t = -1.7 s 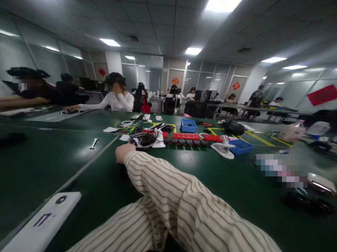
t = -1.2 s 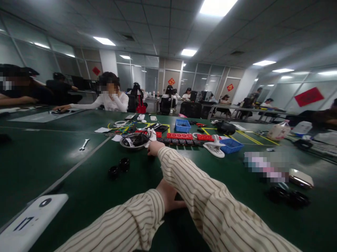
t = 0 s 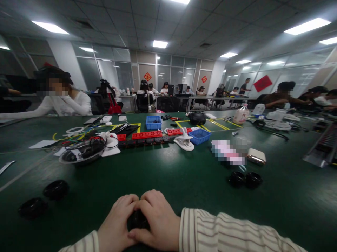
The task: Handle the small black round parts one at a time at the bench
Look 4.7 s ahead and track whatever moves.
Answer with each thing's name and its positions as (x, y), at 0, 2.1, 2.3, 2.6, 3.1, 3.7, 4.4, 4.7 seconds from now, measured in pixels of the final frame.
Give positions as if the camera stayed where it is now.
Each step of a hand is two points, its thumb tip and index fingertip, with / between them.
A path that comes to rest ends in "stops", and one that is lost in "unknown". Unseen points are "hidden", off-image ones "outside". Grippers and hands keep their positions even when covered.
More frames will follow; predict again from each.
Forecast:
small black round part: (137, 221) (142, 222) (133, 234) (129, 228) (137, 230) hidden hidden (138, 227)
left hand: (139, 229)/(144, 214) (141, 248)/(148, 216) (141, 245)/(148, 212) (137, 243)/(146, 218) outside/(150, 210) (137, 229)/(148, 206) (135, 236)/(149, 212) (143, 251)/(147, 206)

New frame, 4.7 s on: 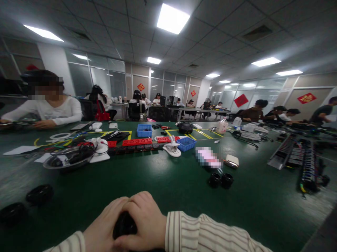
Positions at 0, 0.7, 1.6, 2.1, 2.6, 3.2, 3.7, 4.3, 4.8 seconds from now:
small black round part: (125, 225) (125, 226) (124, 230) (115, 233) (123, 230) (125, 231) (118, 235) (124, 233) (125, 228)
left hand: (128, 249)/(134, 207) outside/(137, 208) outside/(137, 208) (122, 246)/(136, 220) (123, 241)/(133, 221) outside/(135, 212) (122, 242)/(139, 214) (122, 240)/(136, 217) (131, 246)/(136, 212)
right hand: (111, 251)/(123, 212) (112, 251)/(120, 215) outside/(119, 217) outside/(112, 248) (115, 246)/(121, 222) outside/(121, 216) outside/(115, 247) (118, 245)/(117, 229) outside/(121, 215)

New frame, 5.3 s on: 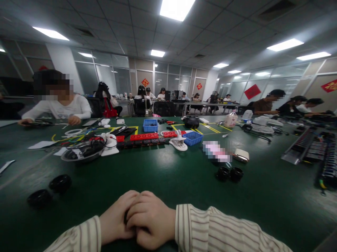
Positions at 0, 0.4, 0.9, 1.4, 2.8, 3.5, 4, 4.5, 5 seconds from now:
small black round part: (130, 218) (136, 218) (136, 219) (136, 220) (137, 205) (138, 208) (138, 205) (139, 197) hidden
left hand: (133, 227)/(145, 208) (142, 236)/(147, 199) (136, 230)/(149, 203) (135, 227)/(141, 214) (144, 222)/(144, 193) (143, 221)/(147, 198) (140, 215)/(139, 203) unknown
right hand: (135, 235)/(128, 230) (122, 244)/(131, 206) (137, 236)/(126, 231) (134, 229)/(131, 221) (126, 223)/(131, 192) (133, 219)/(129, 208) (131, 216)/(137, 199) (138, 200)/(133, 193) (128, 212)/(132, 204)

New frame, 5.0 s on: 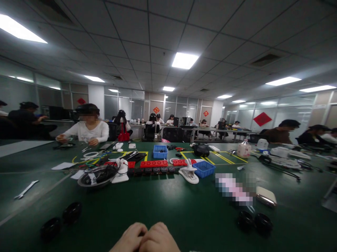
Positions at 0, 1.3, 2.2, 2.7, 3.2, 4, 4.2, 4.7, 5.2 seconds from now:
small black round part: hidden outside outside outside (147, 249) (149, 210) (149, 209) (148, 211) (146, 218)
right hand: outside/(138, 251) outside/(144, 244) outside/(145, 249) outside outside/(142, 244) (144, 210)/(148, 206) (147, 209)/(145, 204) (145, 209)/(150, 202) (145, 219)/(141, 211)

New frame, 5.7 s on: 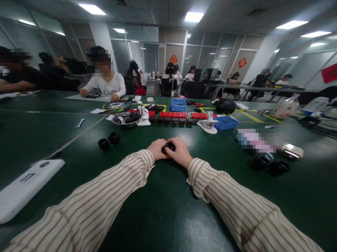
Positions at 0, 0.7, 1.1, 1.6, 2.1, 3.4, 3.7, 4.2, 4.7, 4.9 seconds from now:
left hand: (170, 156)/(169, 148) (169, 155)/(169, 148) (170, 157)/(170, 148) (170, 155)/(170, 148) (173, 159)/(171, 146) (173, 159)/(171, 150) (176, 161)/(173, 149) (174, 161)/(173, 152) (172, 158)/(172, 152) (173, 158)/(173, 153)
right hand: (167, 148)/(167, 145) (166, 147)/(168, 144) (168, 151)/(166, 139) (168, 150)/(168, 145) (168, 149)/(172, 141) (173, 153)/(168, 148) (169, 150)/(174, 146) (174, 154)/(169, 150) (171, 153)/(170, 149) (176, 155)/(169, 152)

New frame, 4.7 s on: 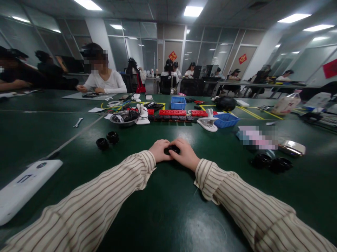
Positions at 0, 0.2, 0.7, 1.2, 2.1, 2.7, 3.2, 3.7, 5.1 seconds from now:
left hand: (172, 157)/(173, 150) (173, 157)/(173, 151) (176, 159)/(172, 150) (175, 161)/(174, 148) stops
right hand: (171, 151)/(170, 148) (177, 154)/(169, 151) (171, 150)/(171, 145) (175, 149)/(171, 145) (171, 153)/(172, 145) (176, 157)/(169, 153) (173, 151)/(172, 148) stops

